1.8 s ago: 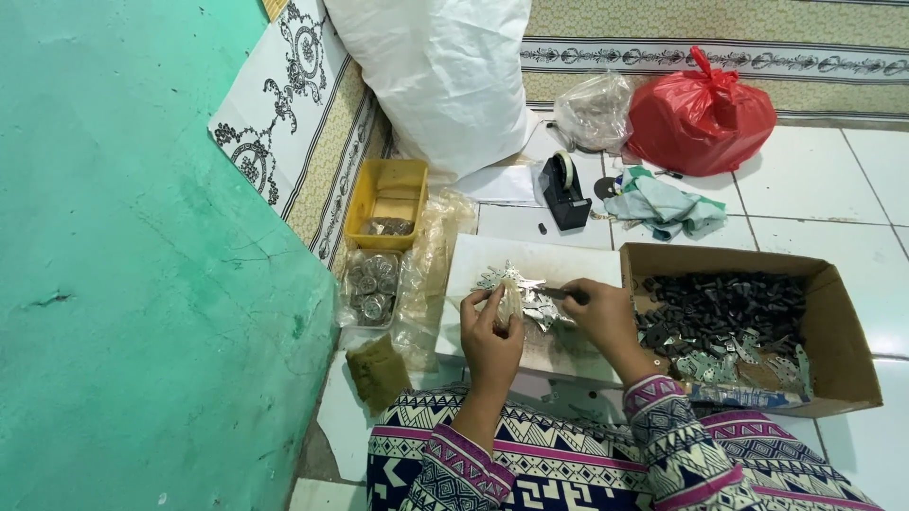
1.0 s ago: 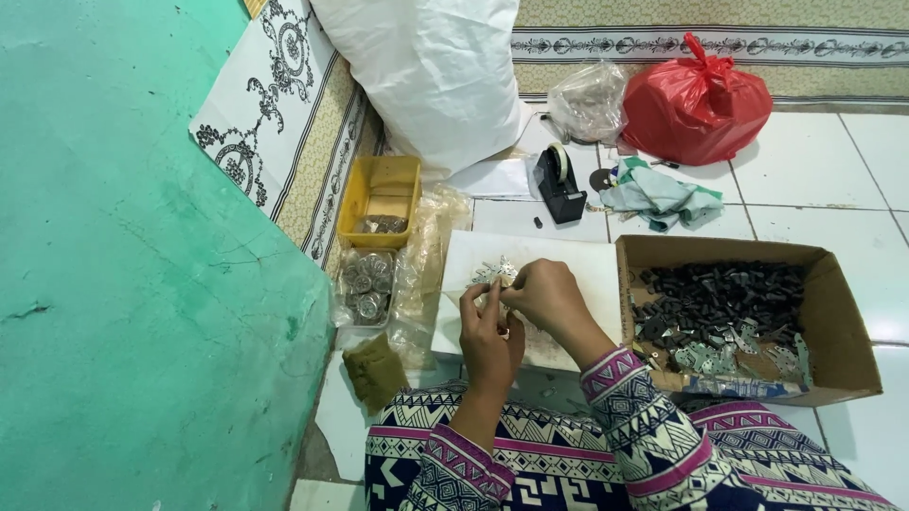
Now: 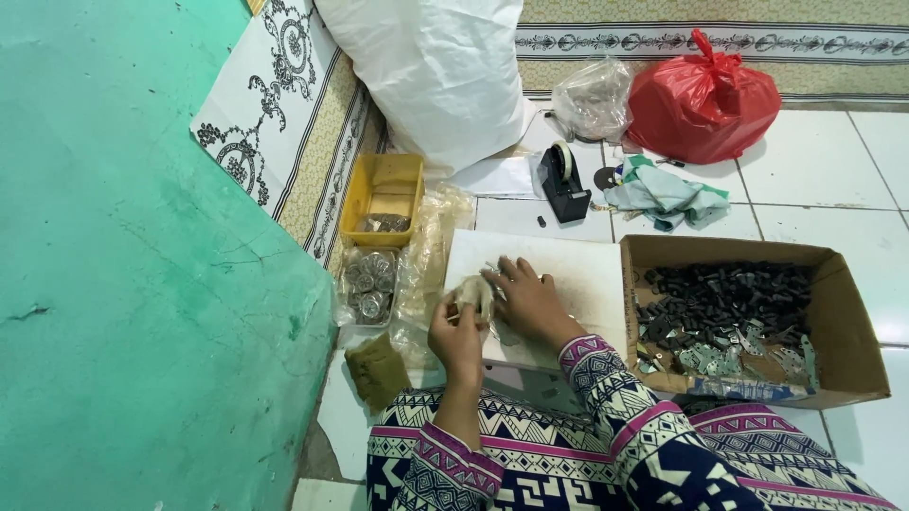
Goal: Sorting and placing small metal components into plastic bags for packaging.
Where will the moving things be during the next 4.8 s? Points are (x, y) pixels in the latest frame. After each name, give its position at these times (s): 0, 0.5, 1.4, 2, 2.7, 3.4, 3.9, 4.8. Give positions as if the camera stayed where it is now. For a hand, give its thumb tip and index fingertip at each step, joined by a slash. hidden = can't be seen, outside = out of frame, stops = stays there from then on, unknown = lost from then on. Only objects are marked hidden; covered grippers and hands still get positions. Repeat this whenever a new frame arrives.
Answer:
small clear plastic bag: (472, 297) (492, 295) (507, 292) (502, 292) (501, 300) (500, 300) (497, 301) (482, 291)
flat stamped metal plate: hidden hidden (566, 256) (519, 273) (518, 287) (510, 283) hidden hidden
left hand: (472, 308)/(458, 293) (481, 297)/(472, 282) (497, 294)/(479, 273) (503, 295)/(478, 274) (502, 294)/(477, 273) (500, 294)/(475, 272) (493, 295)/(465, 272) (472, 297)/(436, 280)
right hand: (498, 301)/(484, 275) (512, 302)/(513, 298) (568, 255)/(576, 240) (520, 285)/(521, 268) (524, 286)/(522, 277) (515, 294)/(507, 279) (505, 296)/(502, 284) (531, 329)/(544, 291)

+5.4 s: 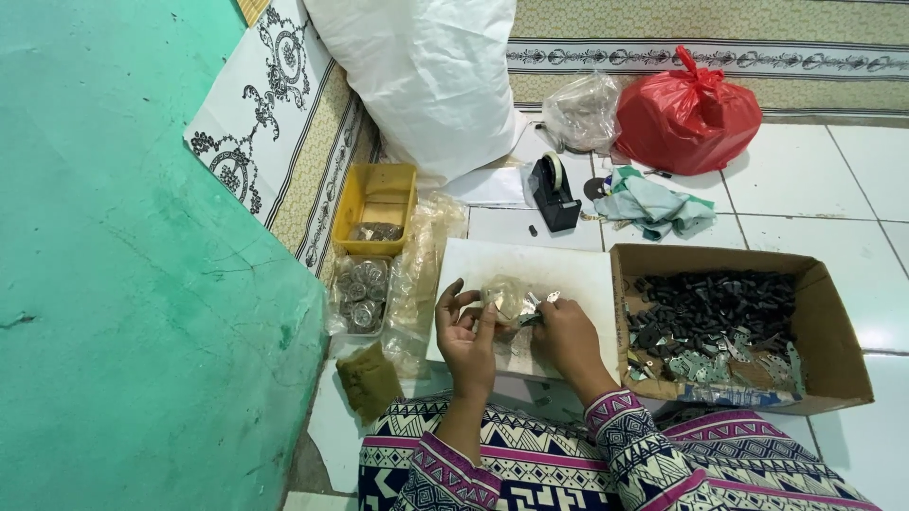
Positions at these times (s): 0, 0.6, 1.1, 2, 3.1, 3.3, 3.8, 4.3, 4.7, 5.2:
small clear plastic bag: (501, 304) (505, 306) (505, 303) (494, 305) (455, 297) (465, 297) (499, 308) (496, 307) (500, 308) (517, 308)
flat stamped metal plate: (531, 319) (551, 299) (539, 270) (500, 290) hidden hidden hidden hidden hidden hidden
flat stamped metal plate: hidden hidden hidden hidden hidden hidden hidden hidden (552, 306) (537, 322)
left hand: (492, 304)/(462, 281) (492, 304)/(459, 283) (494, 301)/(461, 279) (490, 299)/(462, 278) (444, 299)/(416, 287) (451, 296)/(427, 281) (486, 305)/(459, 282) (479, 302)/(456, 282) (484, 304)/(462, 282) (504, 309)/(478, 278)
right hand: (542, 328)/(543, 310) (557, 312)/(558, 297) (545, 284)/(545, 268) (504, 295)/(495, 282) (524, 326)/(515, 316) (544, 308)/(538, 298) (530, 316)/(529, 310) (669, 336)/(665, 323) (538, 315)/(549, 289) (535, 323)/(535, 315)

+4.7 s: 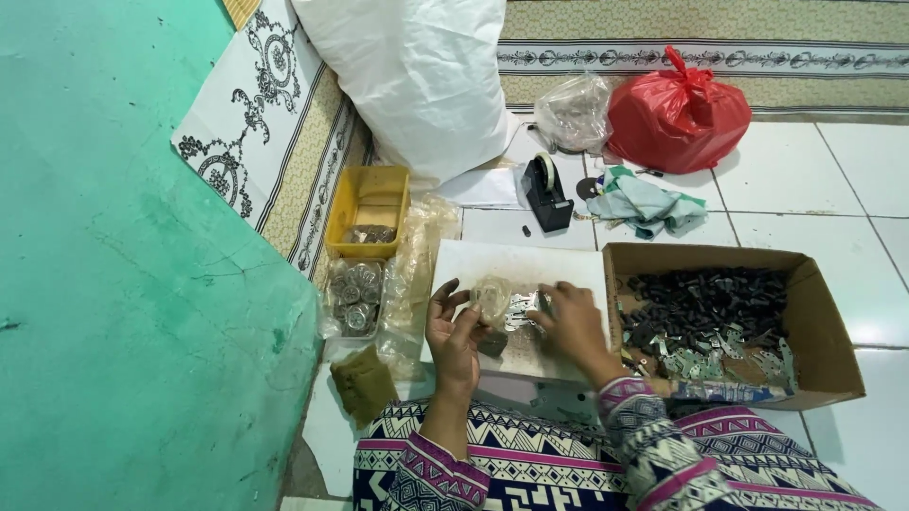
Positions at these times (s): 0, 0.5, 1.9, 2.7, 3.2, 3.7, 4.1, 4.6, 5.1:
small clear plastic bag: (491, 308) (508, 307) (507, 305) (470, 297) (481, 304) (507, 315) stops
flat stamped metal plate: (544, 305) (529, 321) hidden hidden hidden hidden hidden hidden hidden
flat stamped metal plate: hidden hidden hidden hidden hidden hidden (560, 323) (551, 307) (550, 299)
left hand: (476, 304)/(454, 283) (495, 309)/(469, 278) (493, 304)/(469, 278) (451, 299)/(431, 277) (460, 304)/(446, 282) (482, 314)/(468, 284) stops
right hand: (530, 315)/(541, 288) (527, 322)/(527, 315) (522, 275)/(508, 264) (527, 306)/(529, 283) (523, 328)/(511, 313) (547, 325)/(536, 316) (553, 357)/(549, 302) (537, 328)/(544, 294) (528, 311)/(549, 290)

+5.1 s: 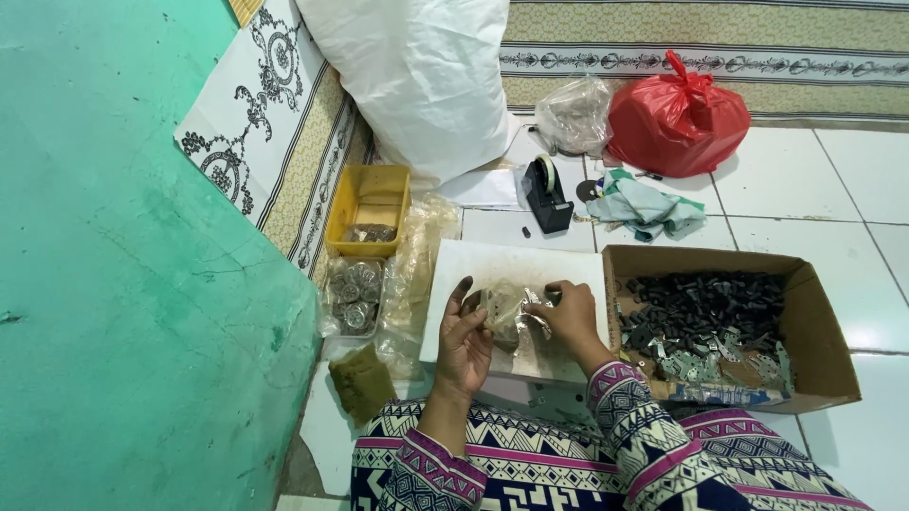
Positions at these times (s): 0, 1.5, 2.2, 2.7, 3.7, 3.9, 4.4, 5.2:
small clear plastic bag: (504, 309) (502, 311) (499, 314) (500, 318) (498, 312) (498, 313) (485, 308) (491, 313)
flat stamped metal plate: (550, 299) (521, 267) (510, 294) (504, 301) (488, 302) (490, 305) hidden hidden
left hand: (482, 311)/(468, 281) (479, 311)/(467, 281) (476, 309)/(461, 279) (479, 309)/(460, 279) (478, 306)/(459, 279) (480, 305)/(461, 277) (459, 301)/(443, 274) (464, 309)/(451, 280)
right hand: (527, 311)/(549, 291) (522, 272)/(539, 258) (513, 307)/(523, 293) (517, 313)/(518, 294) (509, 307)/(507, 289) (503, 312)/(508, 289) (515, 331)/(533, 310) (514, 327)/(514, 315)

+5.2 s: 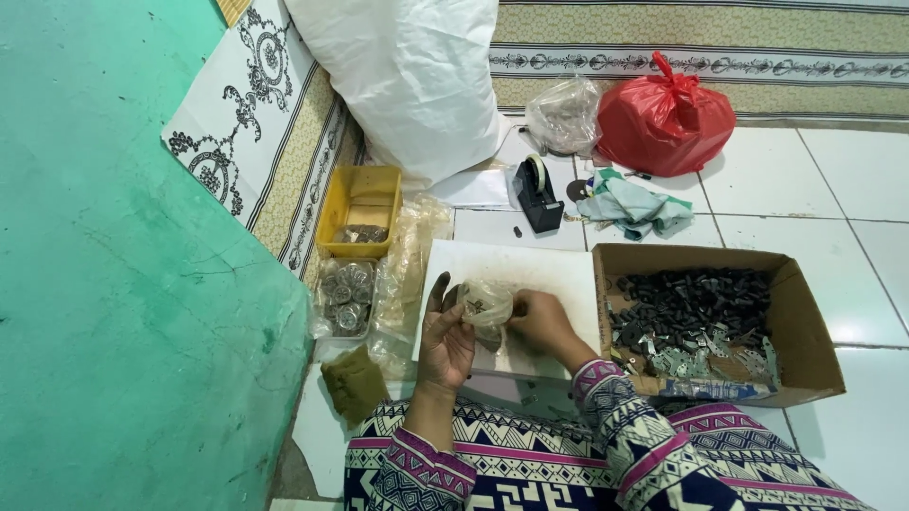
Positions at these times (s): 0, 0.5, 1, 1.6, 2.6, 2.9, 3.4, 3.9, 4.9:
small clear plastic bag: (486, 309) (491, 305) (495, 305) (488, 313) (497, 314) (501, 312) (499, 307) (496, 307) (541, 342)
flat stamped metal plate: (517, 309) (518, 255) hidden hidden hidden hidden hidden hidden hidden
left hand: (459, 305)/(446, 276) (464, 306)/(449, 276) (481, 303)/(453, 275) (491, 297)/(478, 295) (473, 302)/(469, 293) (471, 304)/(471, 294) (469, 303)/(468, 298) (470, 303)/(468, 299) (506, 323)/(505, 336)
right hand: (509, 324)/(510, 312) (509, 266)/(515, 255) (502, 292)/(502, 267) (496, 305)/(488, 275) (519, 352)/(520, 328) (520, 350)/(524, 338) (526, 339)/(521, 324) (507, 282)/(512, 270) (568, 327)/(572, 315)

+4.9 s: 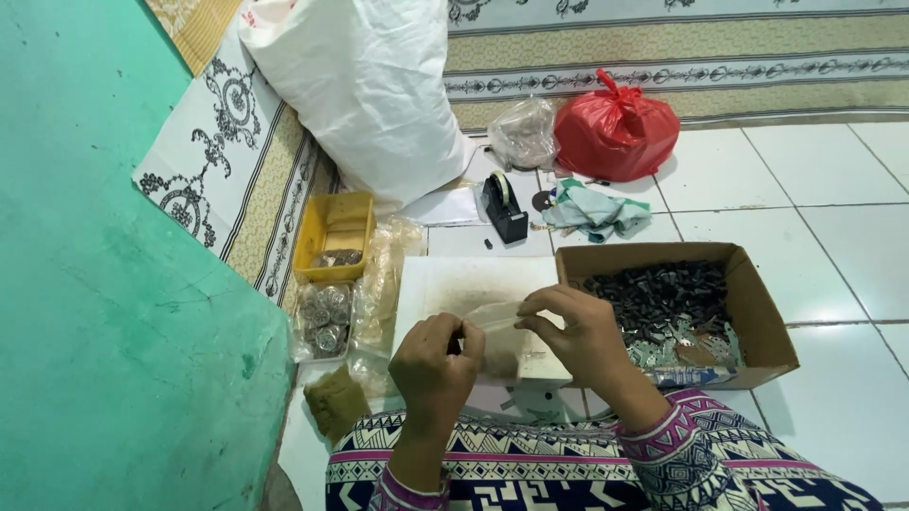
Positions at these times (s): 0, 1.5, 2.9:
left hand: (462, 323)/(461, 336) (483, 289)/(476, 281) (459, 303)/(481, 293)
right hand: (521, 323)/(523, 311) (499, 267)/(510, 245) (494, 284)/(498, 266)

